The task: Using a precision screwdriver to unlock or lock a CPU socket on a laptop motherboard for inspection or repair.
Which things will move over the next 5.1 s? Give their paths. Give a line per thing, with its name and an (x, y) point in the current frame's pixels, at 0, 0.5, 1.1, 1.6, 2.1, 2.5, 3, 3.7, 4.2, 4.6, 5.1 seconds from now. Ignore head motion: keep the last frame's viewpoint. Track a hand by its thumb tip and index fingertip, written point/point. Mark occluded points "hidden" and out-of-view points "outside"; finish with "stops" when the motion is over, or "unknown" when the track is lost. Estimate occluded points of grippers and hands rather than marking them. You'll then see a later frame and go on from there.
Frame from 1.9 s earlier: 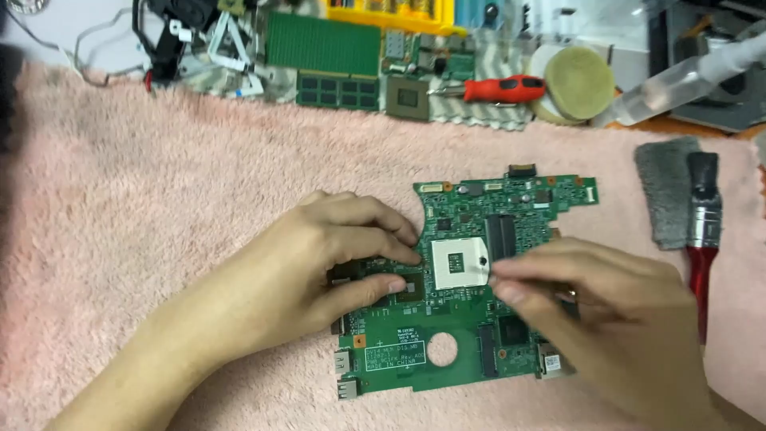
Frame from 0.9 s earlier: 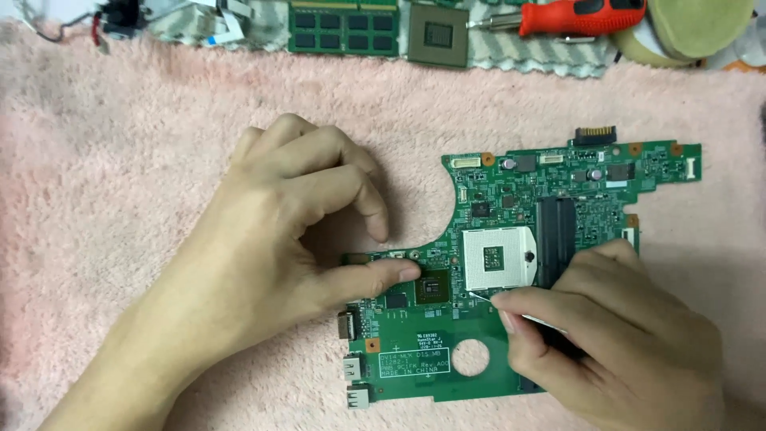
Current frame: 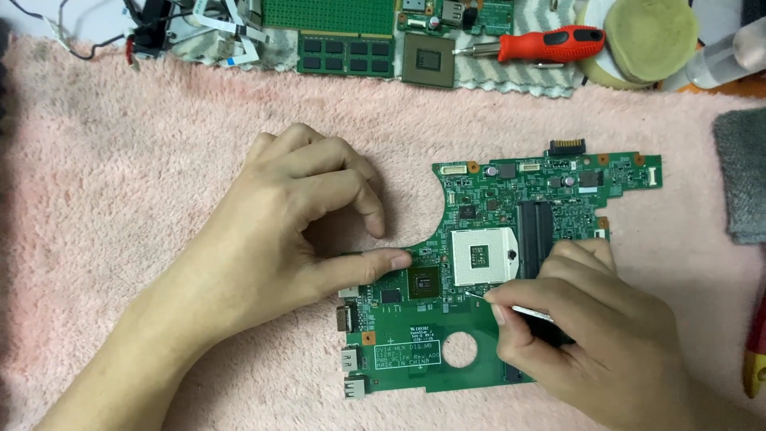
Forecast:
thin silver precision screwdriver: (511, 306) (506, 308) (548, 280) (576, 271) (556, 268) (555, 275) (541, 272) (549, 273) (553, 275) (532, 290) (532, 301)
left hand: (406, 272)/(371, 240) (406, 272)/(368, 234) (410, 266)/(379, 234) (344, 194)/(342, 182) outside unknown
right hand: (500, 295)/(496, 300) (502, 302)/(492, 300) (524, 278)/(517, 272) (550, 276)/(550, 270) (527, 269)/(529, 272) (526, 270)/(529, 273) (516, 269)/(514, 273) (523, 270)/(525, 277) (524, 272)/(527, 271) (514, 287)/(515, 288) (512, 296)/(513, 297)

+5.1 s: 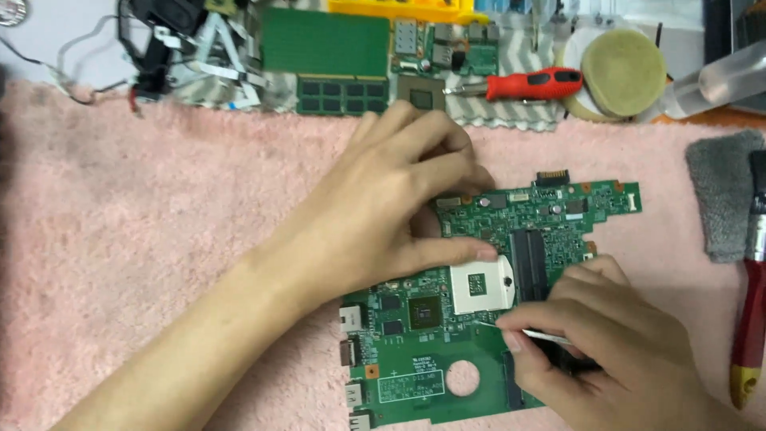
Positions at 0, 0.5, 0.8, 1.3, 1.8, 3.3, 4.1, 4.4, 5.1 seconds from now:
left hand: (492, 267)/(482, 190) (492, 263)/(477, 193) (492, 260)/(479, 193) (501, 257)/(498, 190) (504, 189)/(438, 186) (495, 279)/(450, 242) (486, 276)/(474, 200) stops
right hand: (503, 327)/(505, 328) (504, 326)/(504, 328) (514, 326)/(508, 332) (511, 317)/(505, 322) (515, 316)/(503, 322) (514, 319)/(503, 325) (517, 320)/(510, 325) (513, 315)/(506, 325) (513, 313)/(506, 325)

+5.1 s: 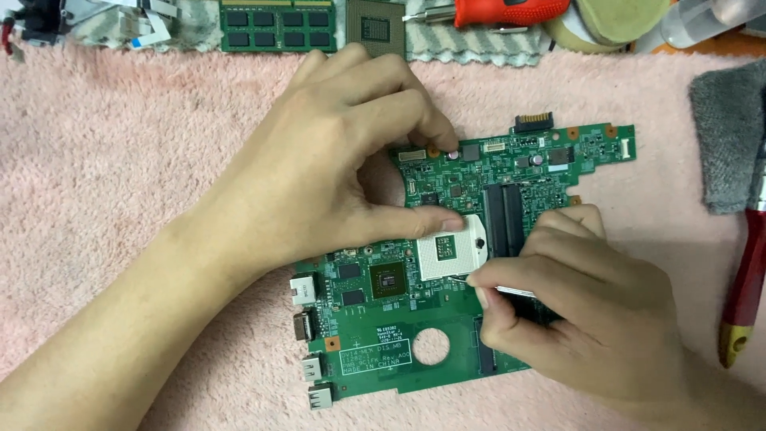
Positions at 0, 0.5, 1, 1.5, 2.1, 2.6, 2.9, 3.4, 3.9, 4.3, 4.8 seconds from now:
thin silver precision screwdriver: (493, 287) (490, 289) (487, 290) (484, 289) (501, 324) (481, 353) (476, 350) (469, 343) (466, 339) stops
right hand: (492, 273)/(483, 287) (485, 274)/(476, 287) (480, 279)/(478, 291) (479, 284)/(474, 290) (501, 358)/(465, 304) (470, 303)/(454, 328) (463, 305)/(451, 328) (462, 300)/(450, 326) (464, 302)/(452, 337) (457, 296)/(456, 349) (465, 300)/(457, 359)

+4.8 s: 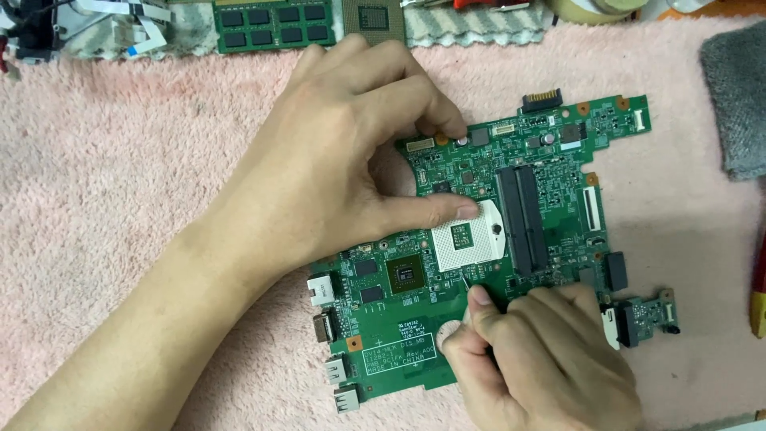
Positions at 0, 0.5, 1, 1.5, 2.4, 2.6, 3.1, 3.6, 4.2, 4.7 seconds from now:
thin silver precision screwdriver: (486, 329) (487, 328) (487, 329) (486, 327) hidden hidden (609, 265) (529, 216) (526, 243) (520, 267)
left hand: (478, 224)/(455, 139) (479, 224)/(454, 139) (477, 224)/(455, 139) (477, 222)/(453, 139) (494, 228)/(476, 145) (495, 228)/(477, 144) (484, 226)/(475, 146) (470, 198)/(453, 142) (475, 197)/(458, 139) (477, 194)/(458, 146)
right hand: (487, 289)/(484, 351) (487, 288)/(481, 343) (489, 290)/(480, 345) (487, 293)/(486, 353) (450, 297)/(452, 299) (477, 299)/(500, 355) (579, 286)/(547, 260) (518, 238)/(485, 239) (516, 254)/(488, 245) (500, 282)/(478, 260)

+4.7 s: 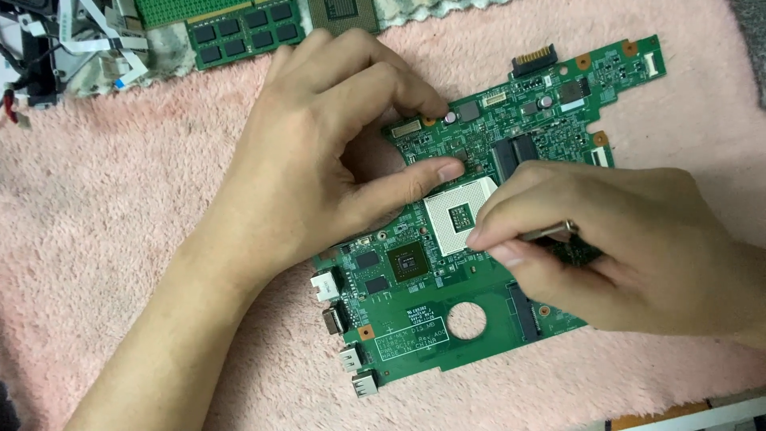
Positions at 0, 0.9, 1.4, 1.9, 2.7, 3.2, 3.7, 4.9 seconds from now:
thin silver precision screwdriver: (521, 238) (526, 238) (528, 243) (529, 250) (533, 255) stops
left hand: (464, 168)/(440, 120) (461, 165)/(425, 125) stops
right hand: (501, 256)/(476, 236) (496, 255)/(491, 248) (496, 260)/(486, 256) (498, 268)/(481, 267) (496, 266)/(486, 268) (498, 266)/(484, 263) (501, 261)/(486, 266) (496, 259)/(493, 267)

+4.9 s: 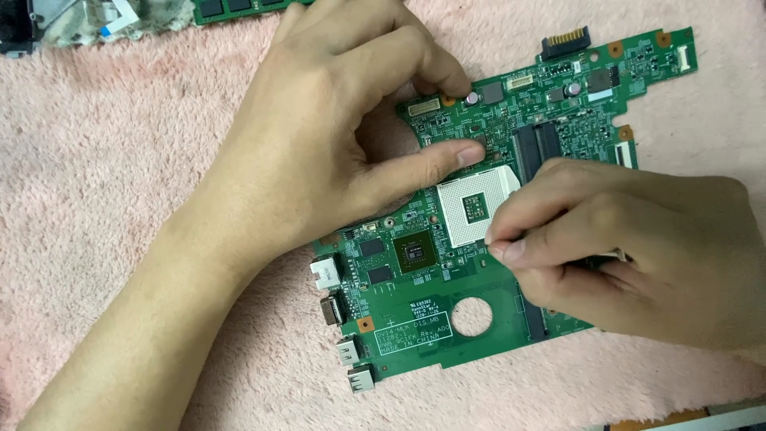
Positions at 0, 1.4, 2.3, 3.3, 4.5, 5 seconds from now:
thin silver precision screwdriver: (552, 250) (562, 190) (564, 237) (547, 261) (548, 257) (550, 254)
left hand: (486, 149)/(451, 103) (475, 158)/(458, 95) stops
right hand: (510, 253)/(510, 261) (515, 220)/(522, 208) (508, 247)/(515, 242) (504, 258)/(495, 258) (503, 255)/(503, 254) (502, 256)/(506, 247)

